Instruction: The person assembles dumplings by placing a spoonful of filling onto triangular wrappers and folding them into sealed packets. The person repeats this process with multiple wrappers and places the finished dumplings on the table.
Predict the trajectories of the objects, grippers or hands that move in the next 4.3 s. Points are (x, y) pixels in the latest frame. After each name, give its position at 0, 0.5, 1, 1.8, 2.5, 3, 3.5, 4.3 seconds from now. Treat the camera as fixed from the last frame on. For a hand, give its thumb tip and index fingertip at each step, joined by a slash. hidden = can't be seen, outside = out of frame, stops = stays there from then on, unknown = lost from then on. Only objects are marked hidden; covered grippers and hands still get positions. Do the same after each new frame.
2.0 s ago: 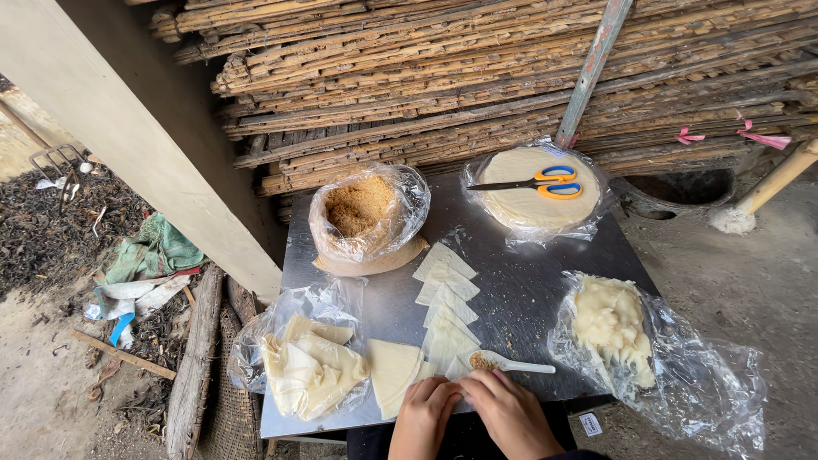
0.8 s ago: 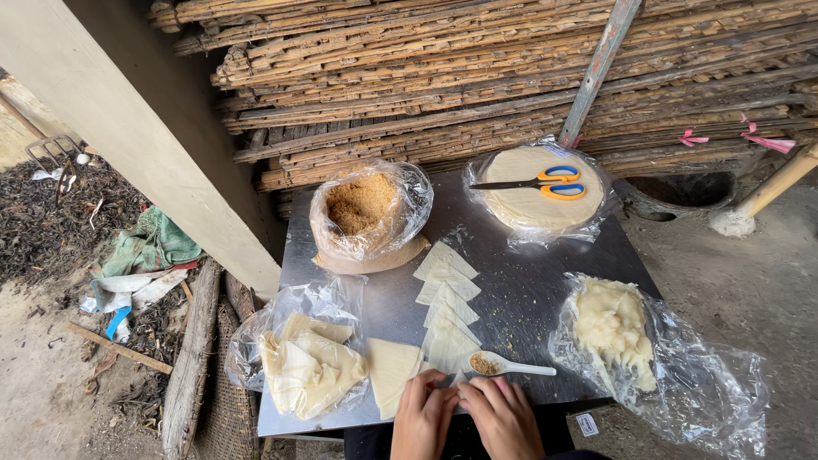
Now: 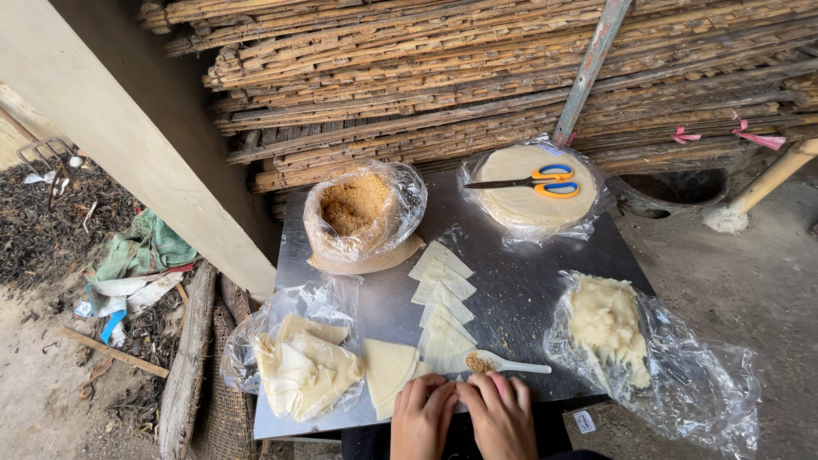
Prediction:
white plastic spoon: (500, 364) (500, 364) (500, 364) (498, 368) (489, 363) (456, 350) (461, 351) (358, 211)
triangular dumpling wrapper: (456, 379) (455, 377) (456, 382) (445, 393) hidden hidden hidden hidden
left hand: (453, 397)/(450, 383) (452, 395)/(450, 379) (452, 397)/(450, 382) (440, 408)/(437, 388) unknown
right hand: (469, 402)/(464, 382) (464, 398)/(462, 377) (461, 399)/(463, 377) (520, 384)/(528, 361) (514, 372)/(512, 359) (482, 355)/(477, 341) (497, 370)/(485, 351) (376, 204)/(369, 202)

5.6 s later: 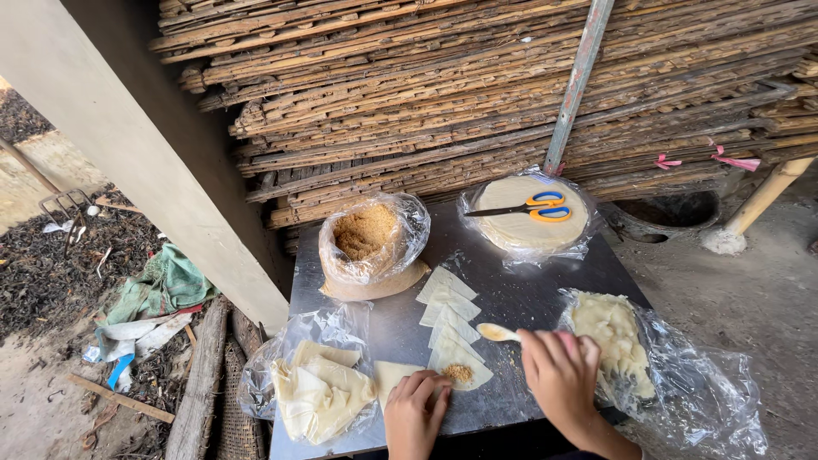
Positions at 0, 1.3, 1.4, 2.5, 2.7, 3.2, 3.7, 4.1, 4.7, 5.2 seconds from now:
triangular dumpling wrapper: (460, 367) (455, 377) (457, 386) (454, 396) (453, 393) (453, 396) (452, 406) (450, 399) (450, 400) (451, 407)
triangular dumpling wrapper: (450, 341) (450, 341) (450, 341) (450, 341) (450, 341) (450, 341) (450, 341) (464, 366) stops
left hand: (447, 390)/(446, 383) (454, 399)/(454, 393) (453, 408)/(453, 402) (455, 411)/(454, 402) (451, 408)/(451, 400) (452, 407)/(451, 395) (443, 396)/(447, 381) (447, 376)/(448, 370) (446, 382)/(453, 368) (452, 400)/(452, 394)
right hand: (519, 343)/(522, 330) (468, 405)/(466, 392) (469, 409)/(468, 400) (464, 411)/(461, 401) (464, 405)/(463, 399) (464, 407)/(461, 394) (462, 416)/(461, 396) (467, 418)/(458, 393) stops

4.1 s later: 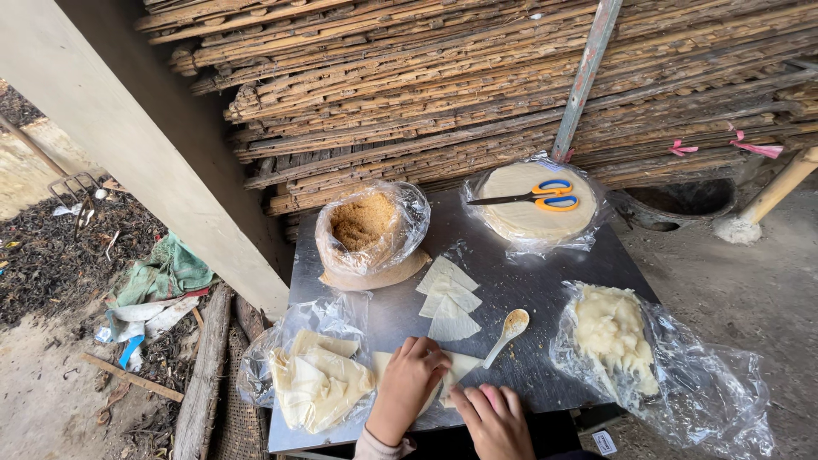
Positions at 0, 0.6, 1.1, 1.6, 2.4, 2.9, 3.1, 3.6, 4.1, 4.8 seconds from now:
triangular dumpling wrapper: (461, 364) (465, 366) (460, 366) (458, 356) (454, 335) (449, 331) stops
left hand: (446, 371)/(447, 365) (444, 377)/(451, 363) (450, 396)/(450, 389) (436, 342)/(440, 342) (433, 330)/(430, 318) (444, 395)/(442, 389) (444, 416)/(444, 404) (443, 407)/(444, 393) (446, 400)/(442, 385) (447, 392)/(441, 373)
right hand: (464, 413)/(457, 388) (464, 413)/(460, 393) (467, 414)/(461, 391) (469, 414)/(461, 393) (469, 401)/(455, 385) (469, 403)/(454, 389) (465, 413)/(456, 393) (462, 404)/(455, 385) (463, 399)/(456, 383) (493, 360)/(497, 341)

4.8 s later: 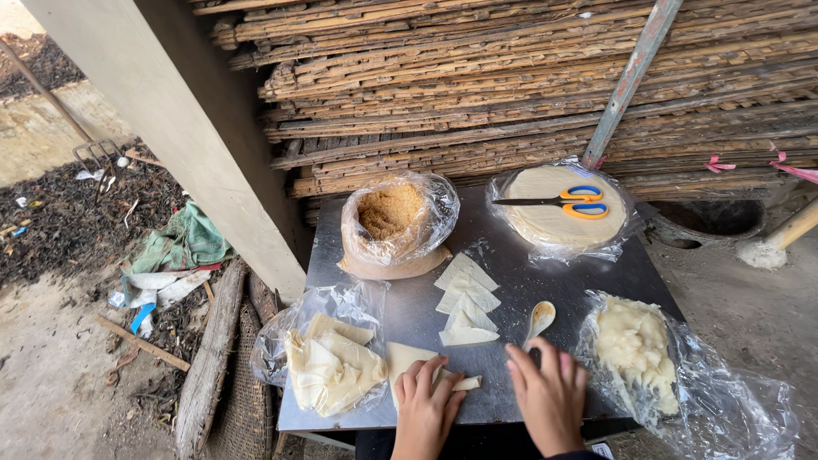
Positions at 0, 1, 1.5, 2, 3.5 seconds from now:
triangular dumpling wrapper: (467, 331) (467, 331) (467, 331) (479, 380) (496, 390)
left hand: (461, 395)/(457, 375) outside outside/(434, 456) (477, 406)/(481, 388) (493, 420)/(497, 400)
right hand: (509, 367)/(514, 347) (503, 357)/(502, 336) (477, 348)/(479, 341) (500, 408)/(495, 398) (561, 331)/(555, 312)

